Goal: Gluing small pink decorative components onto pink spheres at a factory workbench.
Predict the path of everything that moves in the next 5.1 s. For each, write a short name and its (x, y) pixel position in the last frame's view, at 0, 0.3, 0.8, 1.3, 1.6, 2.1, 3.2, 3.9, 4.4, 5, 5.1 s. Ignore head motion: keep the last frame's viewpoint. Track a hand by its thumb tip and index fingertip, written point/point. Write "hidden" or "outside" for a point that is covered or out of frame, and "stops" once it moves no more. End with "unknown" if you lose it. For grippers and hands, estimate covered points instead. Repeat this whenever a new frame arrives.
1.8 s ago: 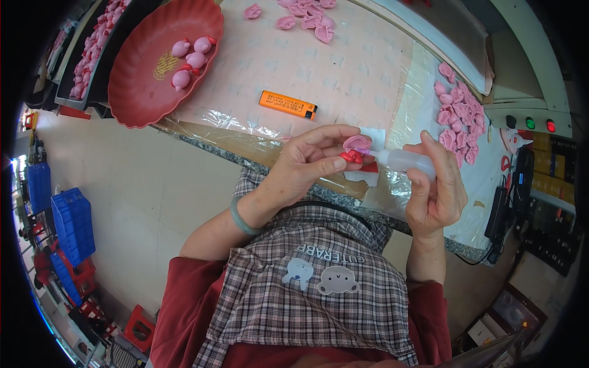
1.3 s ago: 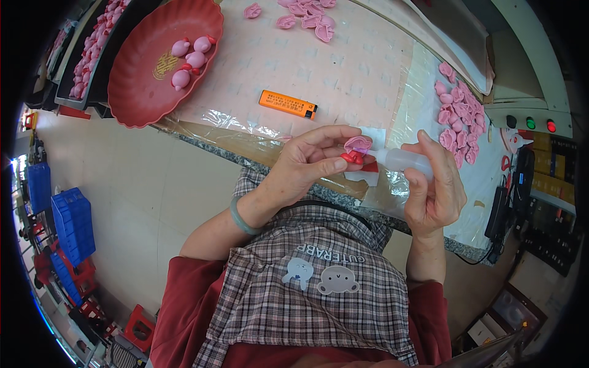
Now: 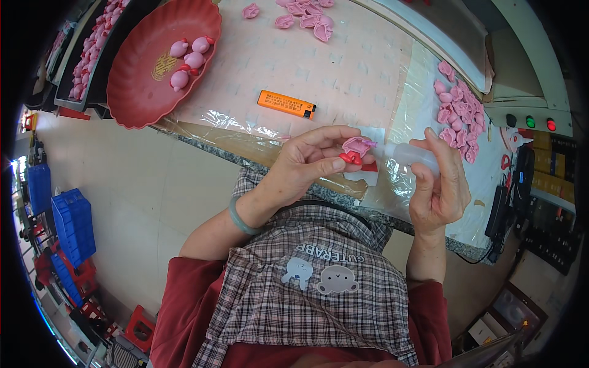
right hand: (407, 157)/(428, 128) (405, 164)/(431, 135) (408, 165)/(428, 137) (414, 167)/(439, 139) (408, 165)/(432, 138) (413, 172)/(437, 142) (405, 166)/(427, 139) (405, 161)/(425, 133) (404, 164)/(424, 135) (413, 162)/(429, 134) (416, 163)/(432, 135)

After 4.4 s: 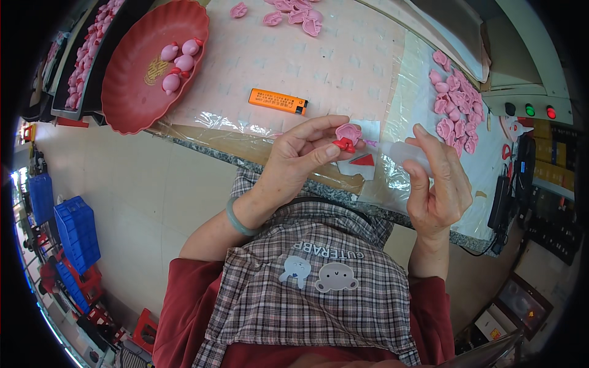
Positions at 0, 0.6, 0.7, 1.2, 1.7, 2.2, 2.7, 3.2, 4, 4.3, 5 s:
small glue bottle: (405, 153) (408, 153) (409, 155) (403, 154) (402, 155) (407, 103) (365, 92) stops
pink half shell with red feet: (347, 137) (348, 137) (347, 137) (348, 139) (349, 140) (349, 141) (346, 144) (348, 146) (350, 148) (349, 147) (353, 160)
pink half shell: hidden hidden hidden hidden hidden hidden hidden (444, 130) (417, 131) (415, 129) (366, 159)
right hand: (399, 156)/(418, 126) (409, 154)/(424, 125) (412, 155)/(427, 125) (403, 156)/(419, 126) (402, 157)/(417, 126) (400, 113)/(411, 91) (361, 106)/(368, 79) (446, 139)/(451, 130) (427, 127)/(432, 122) (414, 135)/(423, 124) (366, 170)/(372, 149)

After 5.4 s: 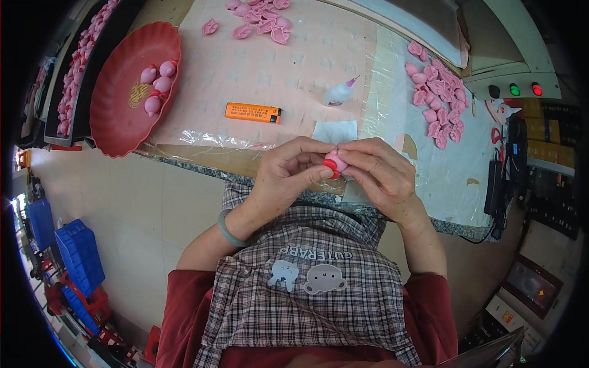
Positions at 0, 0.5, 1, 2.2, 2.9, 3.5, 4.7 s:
pink half shell with red feet: (332, 165) (324, 152) (321, 144) (328, 144) (340, 145) (339, 143) (332, 150)
pink half shell: (339, 161) (332, 150) (329, 142) (327, 137) hidden hidden hidden
left hand: (328, 172)/(333, 147) (317, 155)/(324, 133) (313, 142)/(320, 128) (320, 149)/(321, 137) (331, 148)/(327, 142) (331, 146)/(326, 142) (323, 150)/(324, 141)
right hand: (347, 169)/(344, 153) (336, 167)/(333, 140) (331, 156)/(333, 128) (331, 152)/(329, 126) (346, 147)/(339, 127) (344, 145)/(336, 125) (336, 153)/(332, 129)

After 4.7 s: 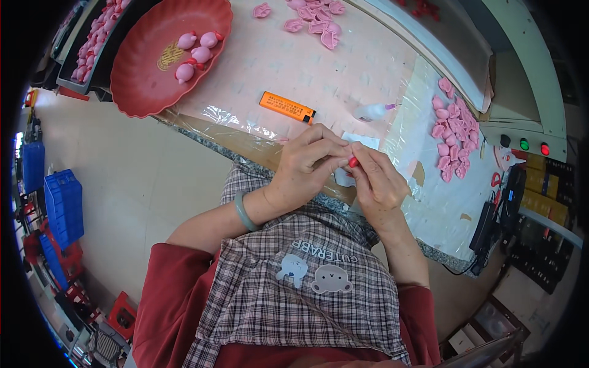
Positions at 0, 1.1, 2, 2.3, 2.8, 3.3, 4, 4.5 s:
pink half shell with red feet: (352, 160) (361, 157) (335, 148) (343, 154) (341, 160) (340, 163) (336, 161) (338, 156)
pink half shell: hidden (357, 153) (341, 150) (349, 156) (346, 162) (345, 164) (342, 163) (343, 157)
white tissue: (360, 143) (360, 143) (360, 143) (360, 143) (360, 143) (360, 143) (357, 158) (369, 138)
left hand: (344, 158)/(348, 151) (347, 166)/(351, 138) (335, 156)/(341, 135) (339, 161)/(350, 137) (339, 170)/(351, 150) (342, 170)/(349, 154) (339, 169)/(344, 155) (339, 164)/(346, 148)
right hand: (355, 164)/(358, 142) (356, 166)/(368, 144) (390, 163)/(388, 152) (360, 171)/(368, 151) (355, 166)/(359, 160) (353, 165)/(359, 165) (378, 152)/(383, 142) (388, 151)/(394, 147)

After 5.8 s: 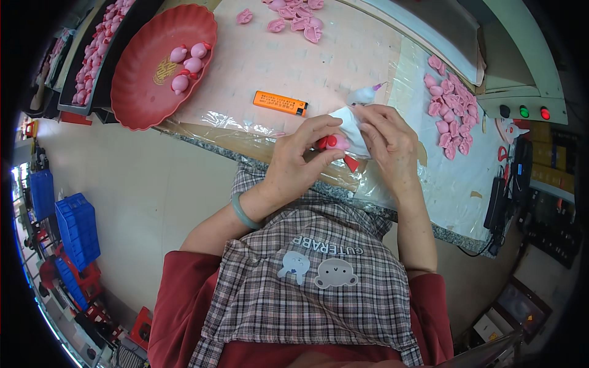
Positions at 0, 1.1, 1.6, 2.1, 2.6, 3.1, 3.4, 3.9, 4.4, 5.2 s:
pink half shell with red feet: (333, 143) (315, 140) (318, 145) (340, 154) (337, 162) (335, 159) (337, 156) (342, 155) (340, 160) (339, 160)
pink half shell: (340, 143) (320, 141) (324, 146) (346, 153) (342, 162) (340, 157) (340, 153) (339, 154) (337, 161) (341, 160)
red triangular scrap: (352, 163) (486, 122) (508, 131) hidden hidden hidden hidden hidden hidden hidden
left hand: (338, 152)/(335, 123) (323, 150)/(319, 121) (329, 157)/(332, 135) (337, 162)/(348, 141) (336, 168)/(346, 150) (334, 163)/(342, 149) (335, 166)/(336, 142) (331, 164)/(342, 142) (338, 170)/(347, 147) (337, 168)/(342, 149)
right hand: (365, 124)/(361, 112) (477, 123)/(479, 118) (506, 135)/(508, 133) (412, 149)/(411, 134) (356, 165)/(357, 157) (352, 160)/(355, 153) (353, 163)/(352, 145) (346, 168)/(350, 142) (352, 163)/(356, 152) (342, 168)/(349, 147)

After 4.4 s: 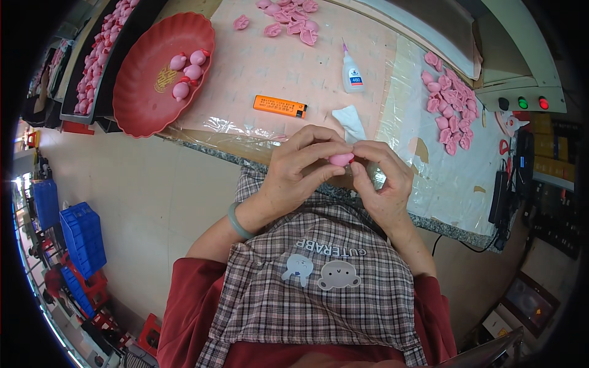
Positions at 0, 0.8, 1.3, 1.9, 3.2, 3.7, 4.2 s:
pink half shell with red feet: (342, 159) (341, 159) (345, 158) (157, 77) (159, 94) stops
pink half shell: (340, 160) (343, 159) (346, 159) (157, 77) (159, 94) stops
pink half shell: (308, 38) (308, 38) (308, 38) (308, 38) (300, 47) (324, 108) (331, 138)
red toy feet piece: hidden hidden hidden hidden outside (361, 89) (341, 130)
left hand: (340, 169)/(348, 146) (339, 167)/(343, 148) (341, 158)/(343, 149) (159, 75)/(155, 67) (303, 56)/(304, 46) (320, 120)/(327, 104) (329, 140)/(334, 127)
right hand: (354, 162)/(357, 150) (344, 167)/(350, 145) (341, 162)/(348, 145) (363, 80)/(369, 63) (393, 5)/outside (365, 101)/(364, 82) (345, 143)/(346, 128)

